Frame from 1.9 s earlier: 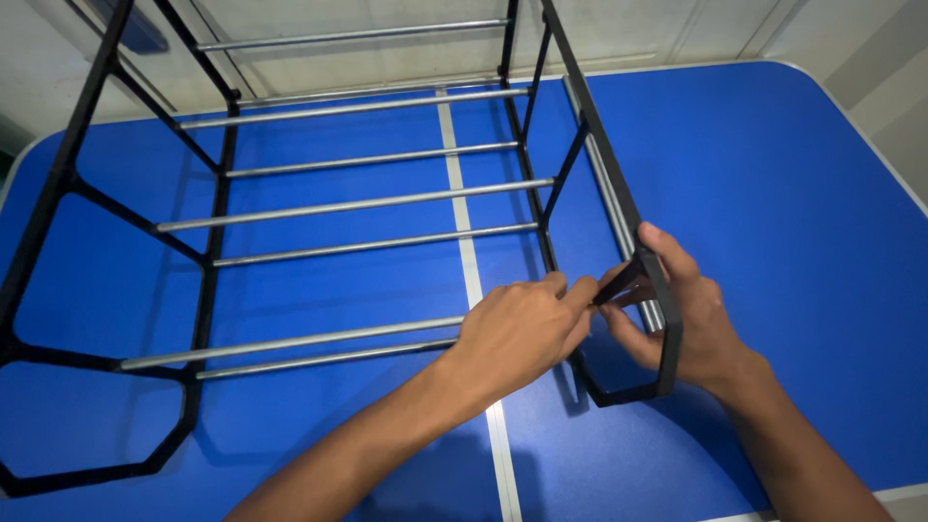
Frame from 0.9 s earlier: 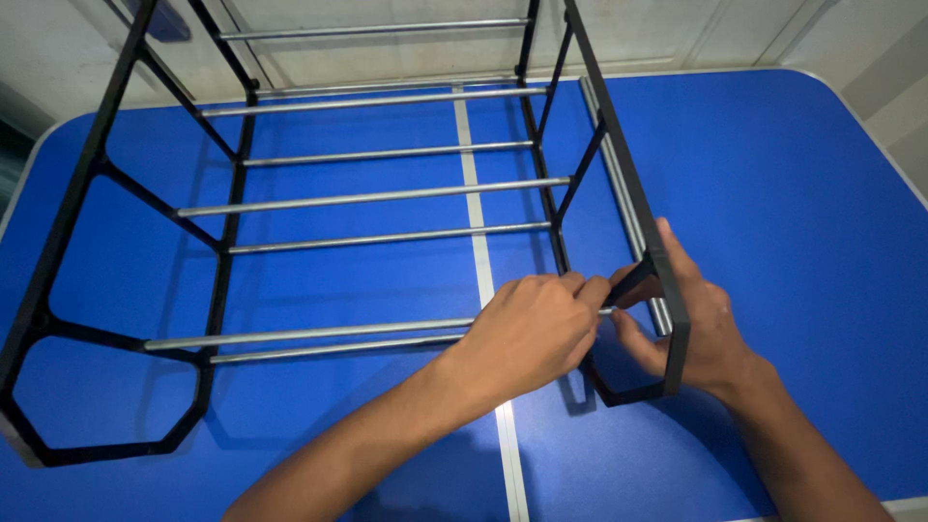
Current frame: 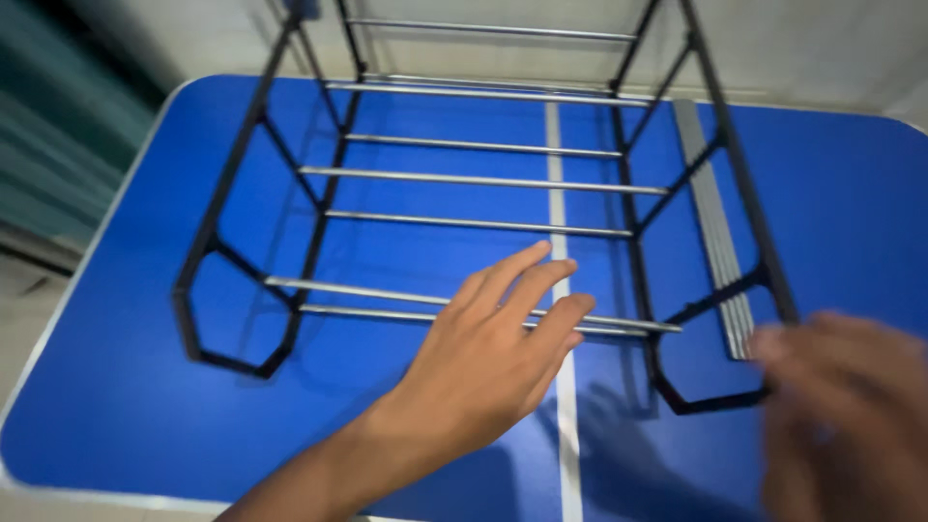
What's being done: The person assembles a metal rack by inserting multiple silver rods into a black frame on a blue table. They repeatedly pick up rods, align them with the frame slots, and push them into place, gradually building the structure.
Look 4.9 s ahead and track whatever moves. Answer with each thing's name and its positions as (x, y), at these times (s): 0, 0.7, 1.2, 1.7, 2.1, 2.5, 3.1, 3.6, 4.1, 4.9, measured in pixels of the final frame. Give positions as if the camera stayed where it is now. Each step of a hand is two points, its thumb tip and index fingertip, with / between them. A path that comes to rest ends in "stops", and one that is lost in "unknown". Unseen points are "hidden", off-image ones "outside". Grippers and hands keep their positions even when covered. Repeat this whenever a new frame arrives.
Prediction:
black frame rack with silver rods: (478, 196) (446, 208) (435, 206) (441, 208) (451, 207) (451, 205) (479, 185) stops
silver metal rod: (471, 304) (436, 322) (435, 318) (443, 325) (443, 345) (449, 319) (315, 279) (549, 229) (879, 183) (860, 204)
left hand: (574, 346)/(585, 303) (226, 298)/(217, 276) (240, 293)/(229, 280) (237, 294)/(228, 282) (239, 295)/(229, 282) (228, 299)/(220, 280) (65, 405)/(6, 395) (277, 311)/(278, 282) (718, 173)/(781, 126) (871, 199)/(861, 196)
right hand: (775, 364)/(753, 323) (307, 316)/(293, 298) (294, 307)/(304, 297) (294, 312)/(314, 300) (313, 312)/(340, 309) (317, 297)/(323, 283) (225, 351)/(130, 325) (424, 321)/(338, 262) outside (864, 247)/(881, 221)

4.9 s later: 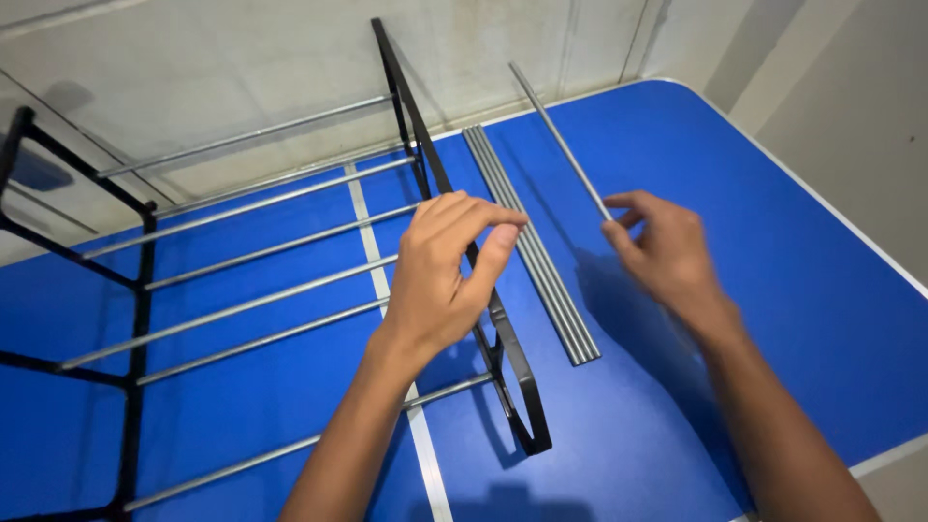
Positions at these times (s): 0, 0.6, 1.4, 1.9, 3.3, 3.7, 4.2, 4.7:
black frame rack with silver rods: (254, 312) (254, 312) (254, 312) (254, 312) (275, 331) (260, 322) (273, 328) (271, 329)
silver metal rod: (592, 193) (560, 233) (552, 232) (551, 236) hidden hidden hidden hidden
silver metal rod: (254, 303) (254, 303) (254, 303) (254, 303) (282, 347) (274, 356) stops
left hand: (517, 229)/(520, 224) (503, 232)/(520, 237) (521, 252)/(531, 246) (521, 245)/(528, 237) (452, 274)/(452, 254) (459, 299)/(452, 278) (463, 295)/(469, 264) (466, 289)/(472, 260)
right hand: (606, 227)/(608, 202) (573, 256)/(567, 232) (563, 256)/(560, 232) (560, 259)/(558, 235) (478, 272)/(501, 190) (476, 294)/(495, 232) (477, 294)/(479, 247) (478, 289)/(481, 235)

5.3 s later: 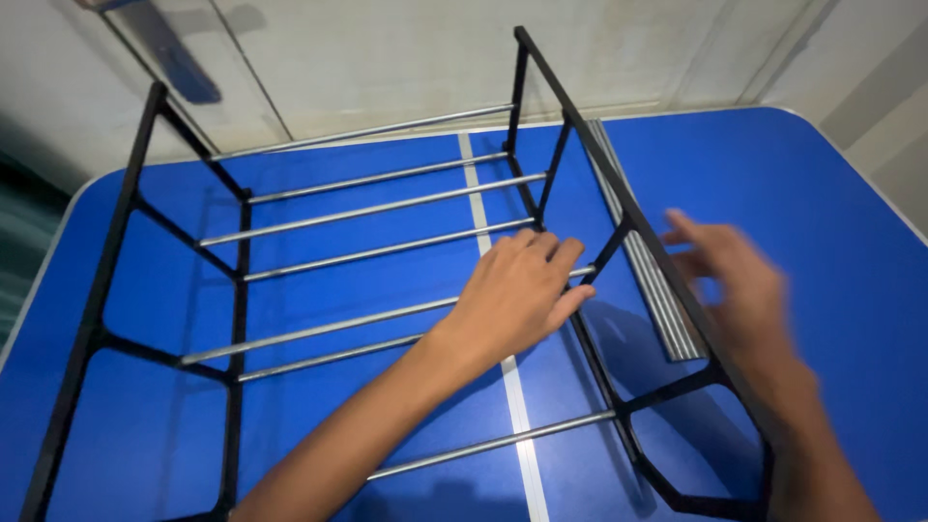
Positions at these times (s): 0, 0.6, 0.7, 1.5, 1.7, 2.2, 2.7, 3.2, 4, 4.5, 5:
black frame rack with silver rods: (394, 297) (270, 343) (273, 351) (345, 345) (339, 343) (342, 333) (349, 319) (354, 315) (370, 298) stops
silver metal rod: (392, 315) (301, 333) (309, 340) (360, 342) (353, 342) (346, 338) (338, 325) (323, 318) (311, 331) (219, 338) (444, 280)
left hand: (590, 294)/(571, 256) (343, 354)/(329, 328) (318, 375)/(305, 349) (157, 424)/(104, 406) (145, 421)/(97, 401) (137, 423)/(103, 399) (136, 421)/(103, 398) (130, 427)/(85, 411) (72, 485)/(49, 483) outside (303, 281)/(213, 204)
right hand: (680, 271)/(682, 224) (561, 434)/(537, 362) (570, 405)/(554, 329) (196, 411)/(162, 384) (176, 406)/(144, 392) (166, 397)/(163, 384) (160, 395)/(162, 377) (153, 412)/(180, 390) (252, 395)/(237, 371) (130, 406)/(46, 385) (446, 342)/(399, 300)

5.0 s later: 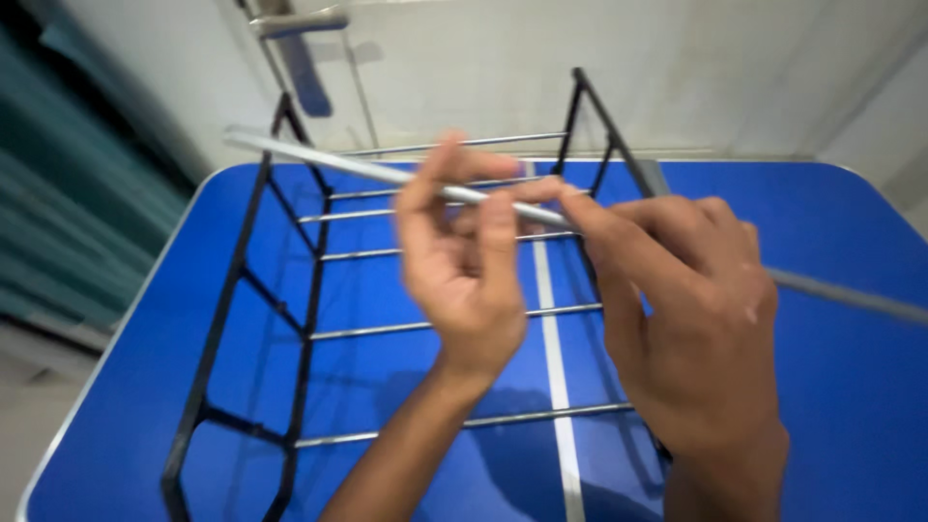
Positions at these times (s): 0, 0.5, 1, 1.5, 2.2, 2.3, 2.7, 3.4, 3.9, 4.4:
silver metal rod: (580, 223) (811, 200) (760, 242) (707, 277) (706, 277) (706, 276) (709, 272) (707, 269) hidden hidden
left hand: (499, 199)/(453, 143) (793, 162)/(779, 103) (755, 157)/(754, 146) (731, 169)/(743, 178) (730, 173)/(744, 184) (732, 176)/(745, 184) (754, 213)/(758, 198) (755, 216)/(757, 204) (729, 182)/(722, 170) (570, 206)/(565, 185)
right hand: (597, 245)/(577, 205) (865, 295)/(875, 252) (754, 269)/(766, 249) (703, 292)/(709, 287) (698, 298)/(703, 281) (700, 300)/(702, 281) (702, 295)/(702, 274) (692, 295)/(700, 271) (752, 264)/(754, 238) (691, 271)/(682, 223)

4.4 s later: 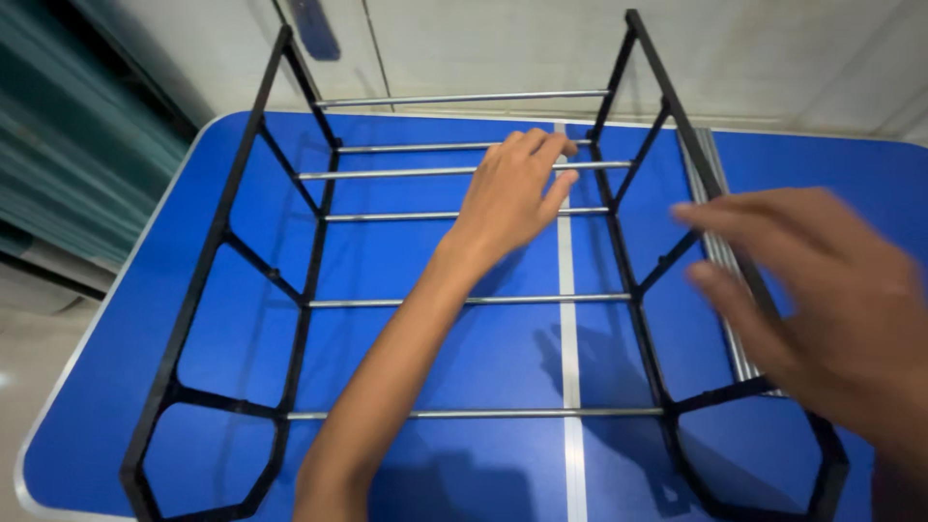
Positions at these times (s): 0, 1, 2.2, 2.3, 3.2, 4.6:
black frame rack with silver rods: (464, 261) (458, 278) (451, 282) (452, 282) (456, 252) (456, 252)
silver metal rod: (464, 171) (461, 198) (450, 217) (453, 217) (459, 203) (435, 210)
left hand: (573, 177)/(570, 152) (632, 200)/(628, 188) (643, 208)/(638, 188) (644, 211)/(632, 195) (645, 203)/(631, 187) (292, 222)/(288, 203)
right hand: (702, 269)/(697, 212) (693, 158)/(678, 133) (664, 198)/(693, 118) (705, 180)/(719, 112) outside (364, 236)/(337, 205)

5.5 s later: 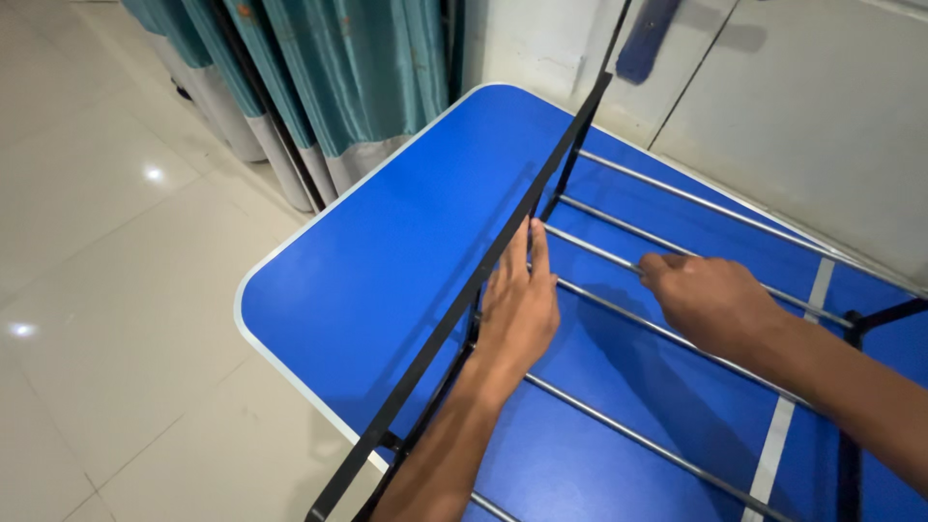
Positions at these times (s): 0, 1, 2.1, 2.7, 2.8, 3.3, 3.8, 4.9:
silver metal rod: (703, 297) (701, 316) (705, 317) (701, 311) (748, 313) outside outside outside
left hand: (552, 275)/(533, 222) (553, 272)/(536, 219) (593, 287)/(591, 268) (632, 304)/(658, 285) (648, 309)/(673, 287) (875, 308)/outside outside outside
right hand: (657, 286)/(651, 271) (651, 304)/(605, 272) (714, 330)/(725, 332) (705, 337)/(715, 313) (723, 331)/(722, 306) outside outside outside

